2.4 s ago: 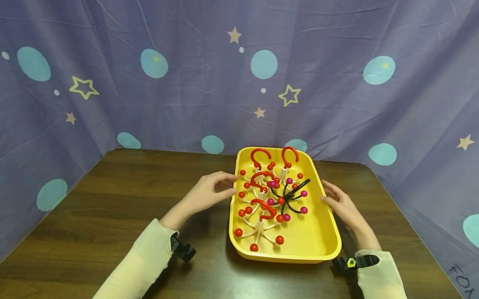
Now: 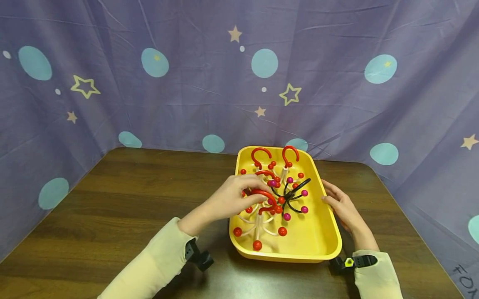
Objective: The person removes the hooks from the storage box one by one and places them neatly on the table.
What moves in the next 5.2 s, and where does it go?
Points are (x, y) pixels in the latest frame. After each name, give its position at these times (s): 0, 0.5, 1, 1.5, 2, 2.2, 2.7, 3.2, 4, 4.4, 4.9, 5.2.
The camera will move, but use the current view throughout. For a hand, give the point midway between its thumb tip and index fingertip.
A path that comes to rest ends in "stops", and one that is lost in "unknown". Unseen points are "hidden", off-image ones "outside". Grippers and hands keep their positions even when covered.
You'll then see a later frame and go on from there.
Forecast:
white multi-prong hanger with red hook: (259, 220) (251, 209) (234, 196) (220, 180) (218, 173) (217, 170) (214, 166) (215, 162) stops
left hand: (265, 197) (253, 183) (232, 168) (217, 153) (215, 146) (212, 144) stops

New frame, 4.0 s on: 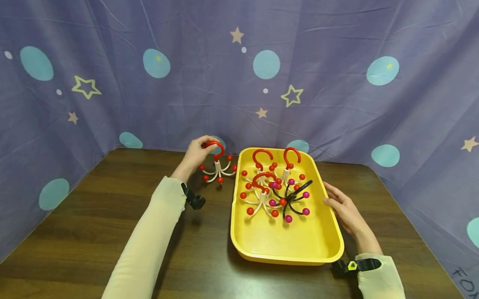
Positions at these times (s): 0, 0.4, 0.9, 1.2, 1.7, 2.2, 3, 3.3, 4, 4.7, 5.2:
left hand: (213, 143) (215, 143) (216, 144) (215, 142) (214, 140) (223, 146) (249, 172) (255, 179) (256, 176) stops

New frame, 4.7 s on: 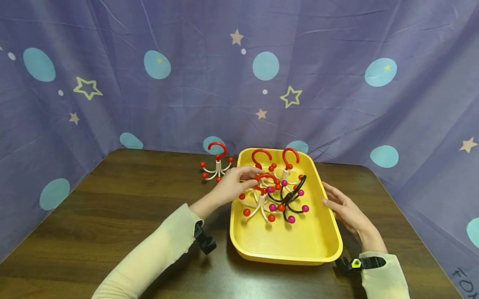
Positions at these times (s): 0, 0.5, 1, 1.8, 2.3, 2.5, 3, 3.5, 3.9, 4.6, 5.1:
white multi-prong hanger with red hook: (262, 200) (262, 199) (262, 194) (259, 184) (262, 195) (261, 196) (263, 201) (271, 212) (283, 214) (282, 207) (276, 199)
black multi-prong hanger with magenta balls: (289, 197) (289, 199) (292, 200) (296, 206) stops
left hand: (256, 178) (256, 175) (256, 167) (249, 155) (258, 167) (257, 168) (259, 171) (269, 179) (278, 180) (275, 172) (267, 162)

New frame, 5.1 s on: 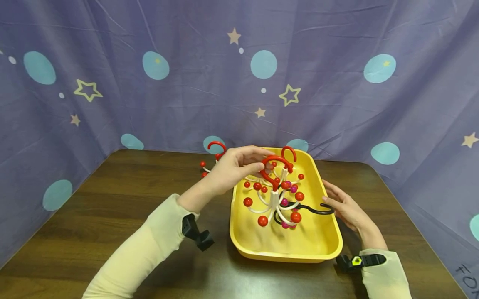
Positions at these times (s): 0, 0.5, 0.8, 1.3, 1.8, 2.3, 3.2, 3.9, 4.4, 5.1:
white multi-prong hanger with red hook: (275, 198) (259, 187) (247, 183) (227, 179) (213, 180) (211, 183) (210, 187) stops
left hand: (264, 161) (248, 153) (235, 151) (212, 149) (198, 153) (196, 159) (193, 163) (196, 167) (199, 168) (214, 156)

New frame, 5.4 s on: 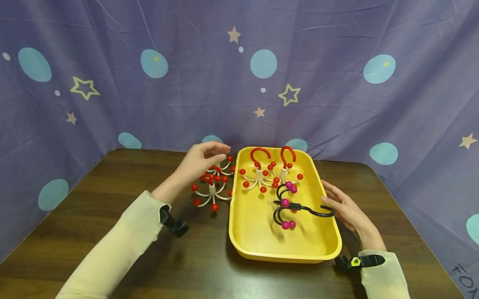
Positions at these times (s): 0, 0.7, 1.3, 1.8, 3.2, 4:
left hand: (223, 152) (261, 164) (292, 180) (309, 203) (308, 210) (293, 192)

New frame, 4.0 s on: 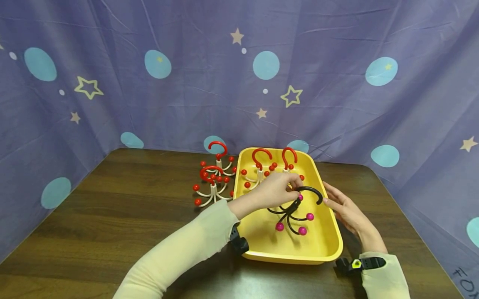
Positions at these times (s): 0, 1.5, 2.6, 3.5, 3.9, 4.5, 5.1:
black multi-prong hanger with magenta balls: (294, 207) (255, 160) (212, 142) (189, 152) (191, 158) (189, 163) (189, 164)
left hand: (295, 193) (252, 136) (198, 116) (177, 129) (180, 137) (181, 143) (178, 145)

